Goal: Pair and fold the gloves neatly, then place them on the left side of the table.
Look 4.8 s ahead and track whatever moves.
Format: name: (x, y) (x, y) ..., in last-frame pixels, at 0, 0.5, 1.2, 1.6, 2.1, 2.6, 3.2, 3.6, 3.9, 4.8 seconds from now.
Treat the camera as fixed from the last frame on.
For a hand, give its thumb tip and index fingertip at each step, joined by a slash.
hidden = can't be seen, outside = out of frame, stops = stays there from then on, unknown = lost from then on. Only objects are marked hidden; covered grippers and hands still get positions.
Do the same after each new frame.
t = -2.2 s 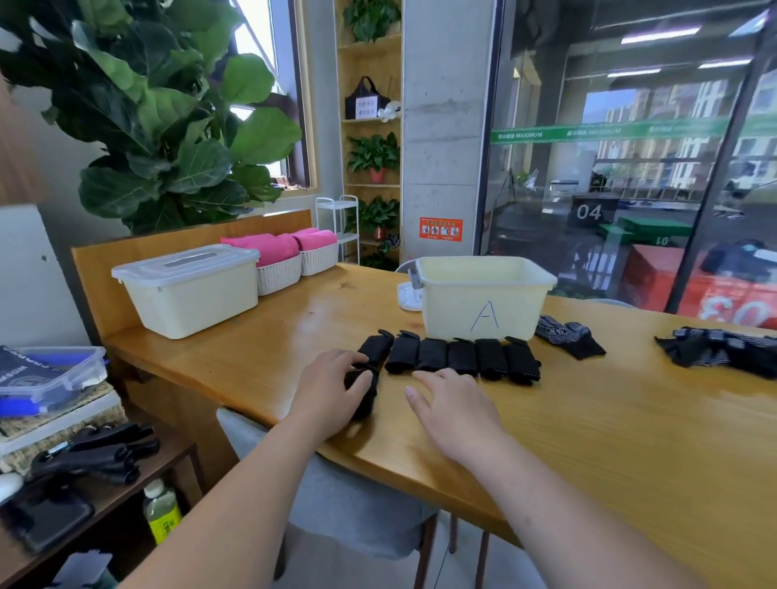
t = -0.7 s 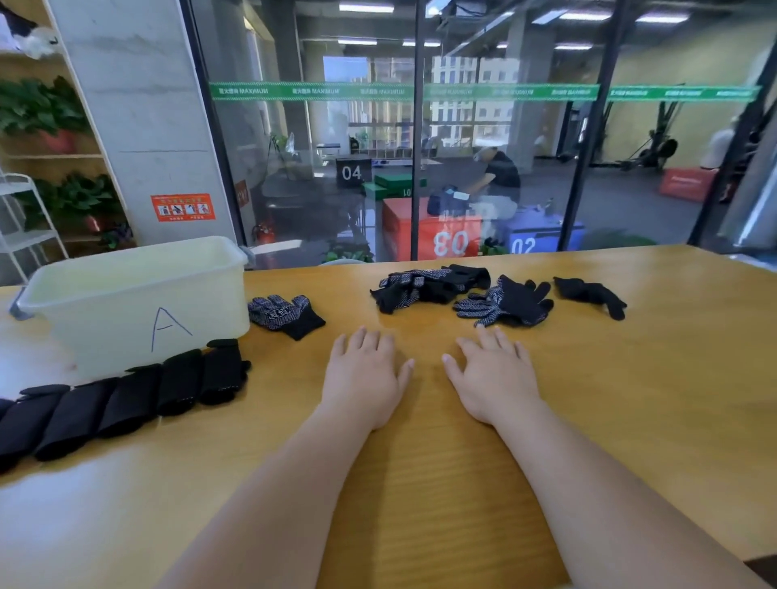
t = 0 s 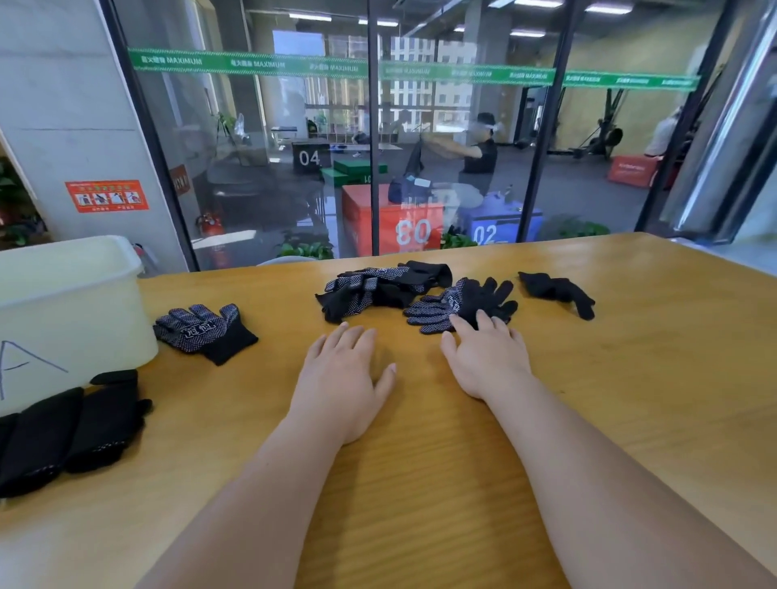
black dotted work glove: (484, 300) (451, 323) (455, 327) (447, 328) (387, 361) (271, 428) (271, 422) (265, 427) (298, 420) (325, 434)
black dotted work glove: (437, 311) (422, 342) (403, 332) (397, 332) (337, 364) (219, 409) (213, 409) (214, 406) (232, 413) (229, 400)
black work glove: (559, 290) (559, 290) (560, 284) (505, 295) (446, 351) (336, 414) (218, 535) stops
left hand: (393, 358)/(375, 323) (432, 345)/(423, 309) (454, 360)/(435, 320) (445, 360)/(426, 326) (380, 400)/(367, 362) (252, 453)/(252, 411) (248, 444)/(231, 379) (246, 447)/(252, 399) (237, 443)/(237, 413) (244, 452)/(254, 410)
right hand: (448, 330)/(456, 312) (462, 348)/(438, 350) (530, 299)/(538, 289) (474, 315)/(480, 306) (397, 370)/(413, 344) (337, 412)/(358, 366) (317, 424)/(321, 391) (291, 432)/(294, 410) (367, 367)/(354, 377) (392, 380)/(372, 369)

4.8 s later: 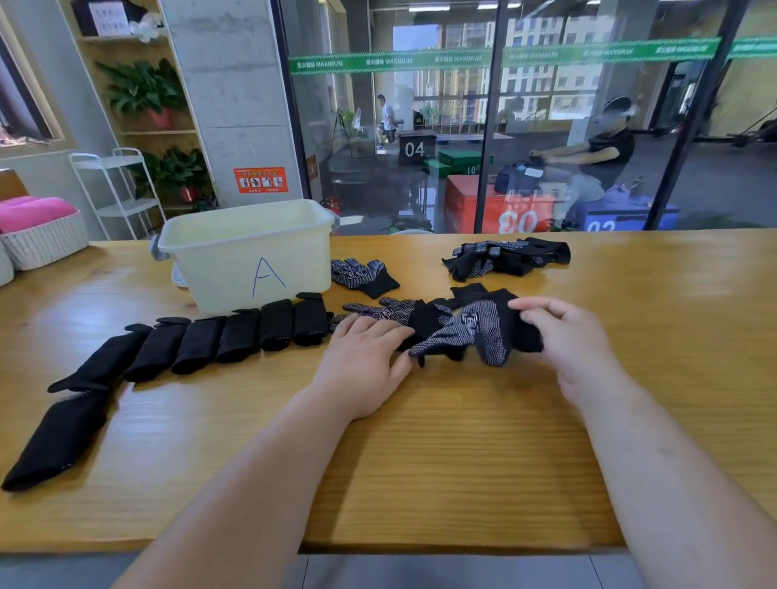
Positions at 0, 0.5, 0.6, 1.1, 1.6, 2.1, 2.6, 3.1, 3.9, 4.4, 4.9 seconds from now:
black dotted work glove: (483, 329) (507, 357) (502, 355) (474, 385) (474, 385) (474, 385) (474, 385) (474, 385) (474, 385) (482, 333) (479, 378)
black dotted work glove: (398, 315) (398, 315) (398, 315) (398, 315) (398, 315) (400, 314) (405, 321) (405, 315) (398, 299) (393, 307) (389, 343)
black work glove: (481, 295) (481, 295) (481, 295) (481, 295) (481, 295) (481, 295) (481, 295) (481, 295) (551, 289) (566, 296) (566, 296)
black work glove: (444, 349) (444, 349) (444, 349) (444, 349) (444, 349) (444, 349) (444, 349) (454, 314) (484, 288) (495, 293) (495, 293)
left hand: (409, 348)/(410, 327) (404, 346)/(401, 340) (404, 344)/(400, 332) (420, 354)/(427, 334) (419, 355)/(418, 324) (408, 337)/(406, 331) (406, 348)/(406, 350) (391, 338)/(387, 345) (400, 339)/(388, 326) (411, 341)/(405, 331) (408, 359)/(413, 336)
right hand: (523, 316)/(509, 303) (546, 316)/(545, 337) (524, 341)/(528, 332) (475, 336)/(462, 332) (439, 346)/(442, 331) (438, 344)/(444, 328) (475, 324)/(483, 309) (435, 338)/(449, 315) (486, 295)/(509, 288) (505, 338)/(492, 336) (492, 368)/(483, 358)

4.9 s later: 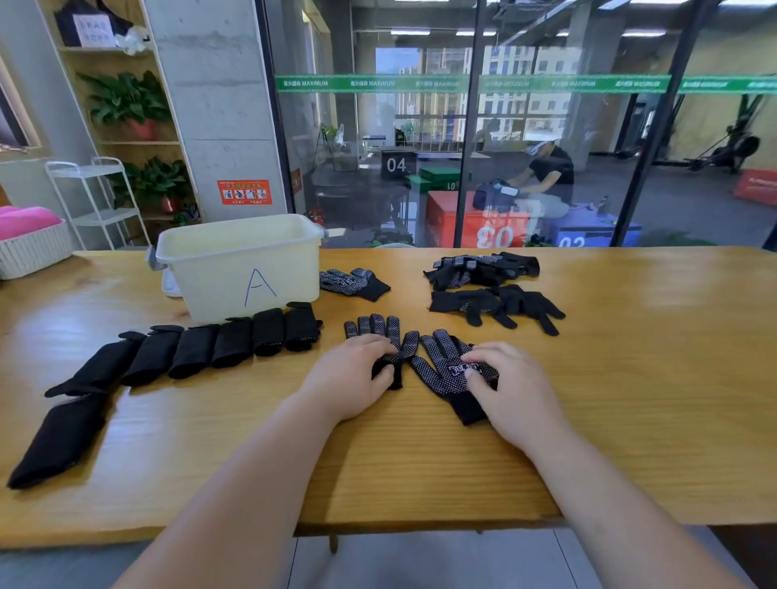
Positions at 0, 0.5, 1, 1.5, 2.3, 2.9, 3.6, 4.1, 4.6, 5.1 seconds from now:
black dotted work glove: (455, 373) (453, 364) (474, 319) (464, 359) (462, 390) stops
black dotted work glove: (380, 341) (383, 357) (383, 357) (383, 357) (383, 357) (383, 357) (383, 357) (383, 357) (372, 386) (393, 393)
left hand: (393, 362)/(397, 342) (393, 370)/(393, 348) (394, 366)/(390, 350) (393, 370)/(390, 352) (399, 374)/(398, 340) (406, 349)/(378, 323) (400, 358)/(386, 323) (387, 389)/(388, 366) (378, 403)/(375, 395) (374, 373)/(378, 376)
right hand: (468, 370)/(460, 361) (463, 389)/(449, 379) (484, 257)/(474, 259) (458, 376)/(456, 370) (442, 355)/(456, 328) (430, 360)/(449, 334) (439, 355)/(452, 331) (449, 402)/(443, 372) (468, 410)/(453, 403) (449, 404)/(443, 387)

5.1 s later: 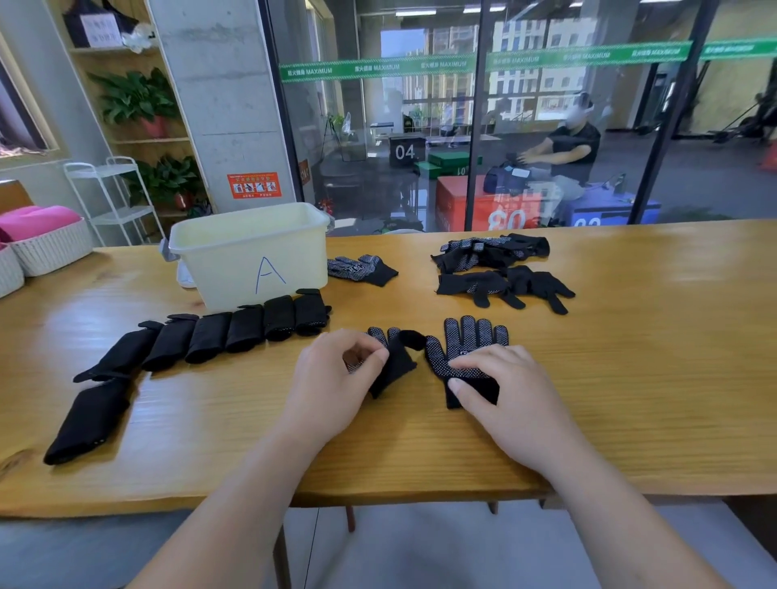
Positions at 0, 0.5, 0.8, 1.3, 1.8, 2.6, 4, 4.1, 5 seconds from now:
black dotted work glove: (388, 358) (497, 354) (518, 356) (517, 354) (472, 318) (429, 340) (440, 358) (437, 357) (417, 356)
left hand: (381, 352)/(384, 355) (451, 345)/(454, 333) (461, 382)/(444, 336) (429, 386)/(420, 346) (433, 395)/(413, 352) (434, 392)/(409, 348) (439, 399)/(401, 320) (438, 398)/(403, 324) (437, 401)/(414, 347)
right hand: (454, 380)/(449, 365) (523, 347)/(513, 341) (574, 338)/(569, 340) (560, 325)/(557, 320) (483, 258)/(475, 249) (452, 365)/(444, 357) (446, 398)/(447, 388) (442, 390)/(443, 390) (432, 344)/(441, 315)

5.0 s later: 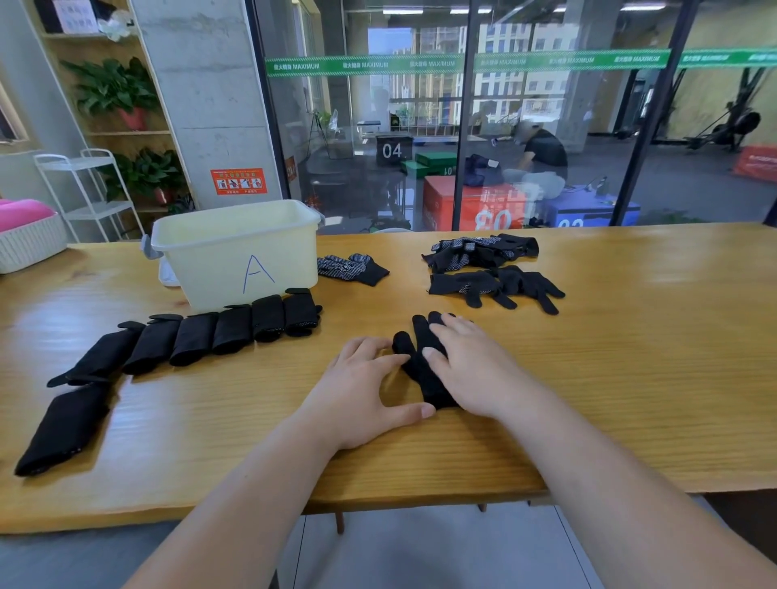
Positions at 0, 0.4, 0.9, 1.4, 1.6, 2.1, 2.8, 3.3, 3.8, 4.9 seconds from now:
black dotted work glove: (433, 376) (433, 376) (433, 376) (433, 376) (433, 376) (433, 376) (417, 366) (414, 359) (415, 356) (418, 368)
black dotted work glove: (431, 358) (431, 358) (431, 358) (431, 358) (431, 358) (431, 358) (419, 356) (415, 351) (416, 349) (419, 362)
left hand: (432, 403)/(408, 348) (431, 403)/(402, 337) (412, 358)/(388, 320) (399, 353)/(385, 328) (398, 356)/(383, 325) (411, 375)/(398, 337) (416, 396)/(411, 383) (404, 385)/(402, 383) (415, 391)/(408, 369) (406, 378)/(401, 350)
right hand: (426, 345)/(434, 316) (409, 334)/(424, 309) (399, 349)/(412, 317) (397, 331)/(407, 301) (419, 365)/(429, 332) (433, 377)/(432, 340) (441, 384)/(437, 383) (436, 391)/(434, 379) (443, 377)/(441, 375) (440, 374)/(445, 354)

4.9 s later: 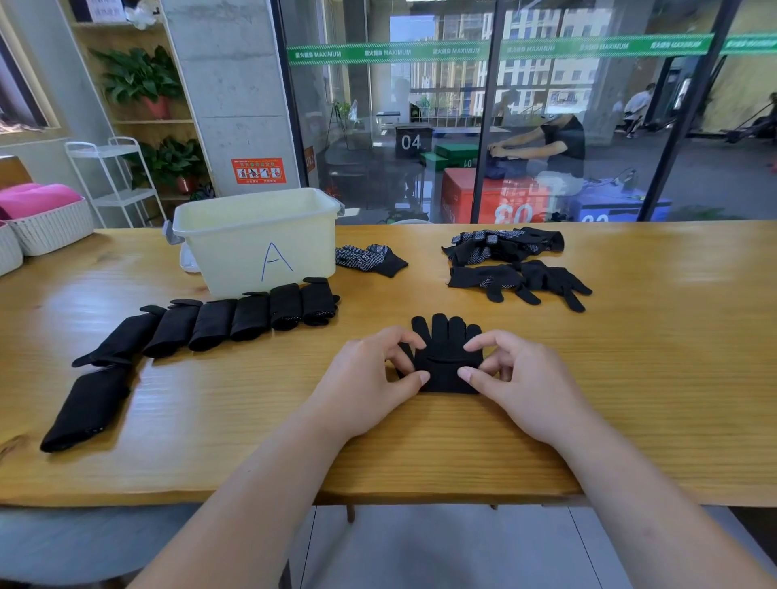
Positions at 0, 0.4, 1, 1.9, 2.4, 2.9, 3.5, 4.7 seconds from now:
black dotted work glove: (446, 362) (444, 361) (444, 357) (443, 362) (446, 359) (444, 358) (446, 360) (437, 347)
left hand: (425, 371)/(421, 343) (424, 375)/(426, 369) (427, 376)/(428, 357) (418, 362)/(422, 347) (429, 372)/(424, 350) (412, 353)/(413, 326) (411, 352)/(416, 339) (434, 384)/(422, 328)
right hand: (460, 369)/(467, 349) (462, 375)/(458, 371) (455, 382)/(454, 355) (468, 366)/(463, 343) (473, 366)/(457, 353) (474, 360)/(467, 337) (482, 354)/(477, 344) (455, 373)/(447, 328)

